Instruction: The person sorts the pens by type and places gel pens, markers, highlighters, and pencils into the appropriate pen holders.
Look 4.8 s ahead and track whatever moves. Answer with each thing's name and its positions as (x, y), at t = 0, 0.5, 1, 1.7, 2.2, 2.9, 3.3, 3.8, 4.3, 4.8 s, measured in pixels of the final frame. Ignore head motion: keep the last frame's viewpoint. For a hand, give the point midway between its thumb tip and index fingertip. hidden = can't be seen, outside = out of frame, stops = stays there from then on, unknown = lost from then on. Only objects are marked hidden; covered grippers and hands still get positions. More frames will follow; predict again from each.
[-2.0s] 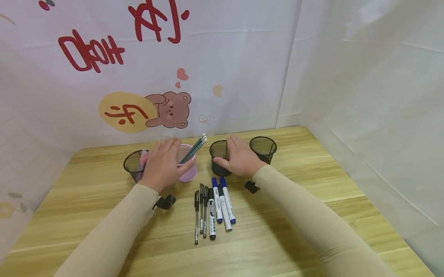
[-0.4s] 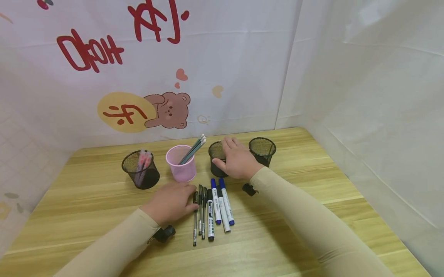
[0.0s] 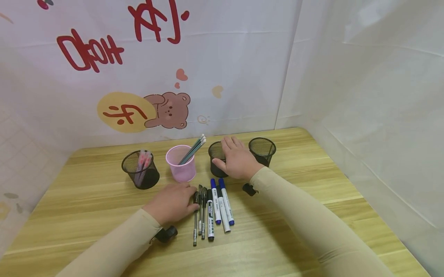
black gel pen with clear barrel: (195, 219) (195, 219) (195, 218) (192, 216) (191, 202) (182, 205) (189, 187) (191, 167) (187, 151) (188, 146)
left hand: (197, 200) (198, 199) (197, 202) (193, 203) (192, 202) (194, 185) (192, 169) (184, 152) (170, 141) (170, 140)

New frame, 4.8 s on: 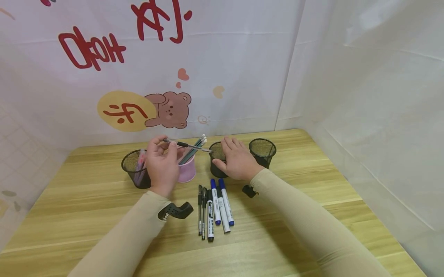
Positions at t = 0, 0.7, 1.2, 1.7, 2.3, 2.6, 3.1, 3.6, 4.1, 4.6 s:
black gel pen with clear barrel: (189, 146) (193, 150) (197, 151) (207, 154) (215, 156) (218, 157) (222, 160) stops
left hand: (171, 139) (177, 144) (182, 145) (192, 148) (201, 152) (204, 153) (206, 159) (205, 180) (203, 191) (199, 192)

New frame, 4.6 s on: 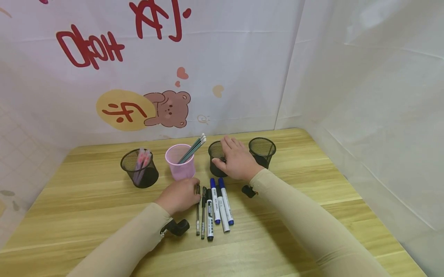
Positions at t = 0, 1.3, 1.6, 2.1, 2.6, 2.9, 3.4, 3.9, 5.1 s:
black gel pen with clear barrel: (198, 210) (193, 213) (193, 213) (190, 214) (191, 206) (190, 204) (192, 198) (197, 187) (195, 160)
left hand: (199, 191) (195, 199) (195, 200) (195, 200) (198, 191) (202, 187) (204, 177) (203, 167) (184, 147)

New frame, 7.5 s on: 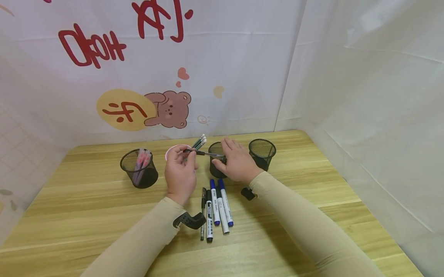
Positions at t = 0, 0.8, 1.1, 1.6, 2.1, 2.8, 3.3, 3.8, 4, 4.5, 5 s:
black gel pen with clear barrel: (205, 154) (214, 156) (217, 157) stops
black gel pen with clear barrel: (203, 212) (203, 212) (203, 212) (203, 212) (203, 212) (203, 212) (203, 212) (203, 212) (202, 213) (199, 213) (192, 213)
left hand: (191, 150) (203, 152) (206, 153) (210, 153) (208, 152) (204, 168) (206, 190) (206, 194) (206, 194) (202, 196) (199, 197)

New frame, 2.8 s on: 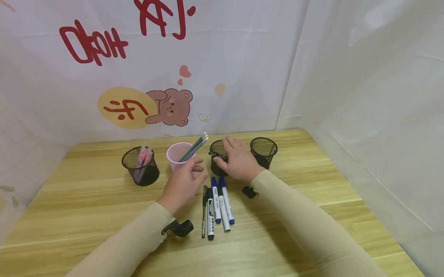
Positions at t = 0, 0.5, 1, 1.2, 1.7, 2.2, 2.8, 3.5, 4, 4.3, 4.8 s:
black gel pen with clear barrel: (204, 212) (204, 212) (204, 212) (204, 211) (201, 211) (194, 211) (196, 204) (200, 190) (204, 178) (202, 169) (196, 157)
left hand: (206, 167) (207, 188) (208, 192) (207, 192) (203, 194) (201, 195) (202, 187) (198, 168) (194, 159) (189, 154) (179, 149)

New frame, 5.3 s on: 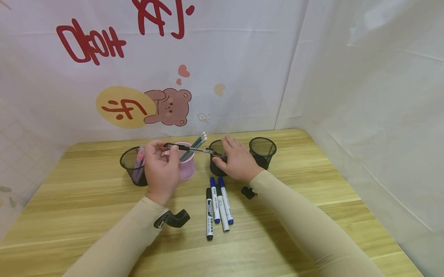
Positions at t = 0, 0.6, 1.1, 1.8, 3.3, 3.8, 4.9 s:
black gel pen with clear barrel: (189, 148) (194, 147) (200, 151) (208, 153) (218, 156) stops
left hand: (170, 146) (177, 144) (186, 147) (193, 148) (200, 154) (198, 161) (204, 174)

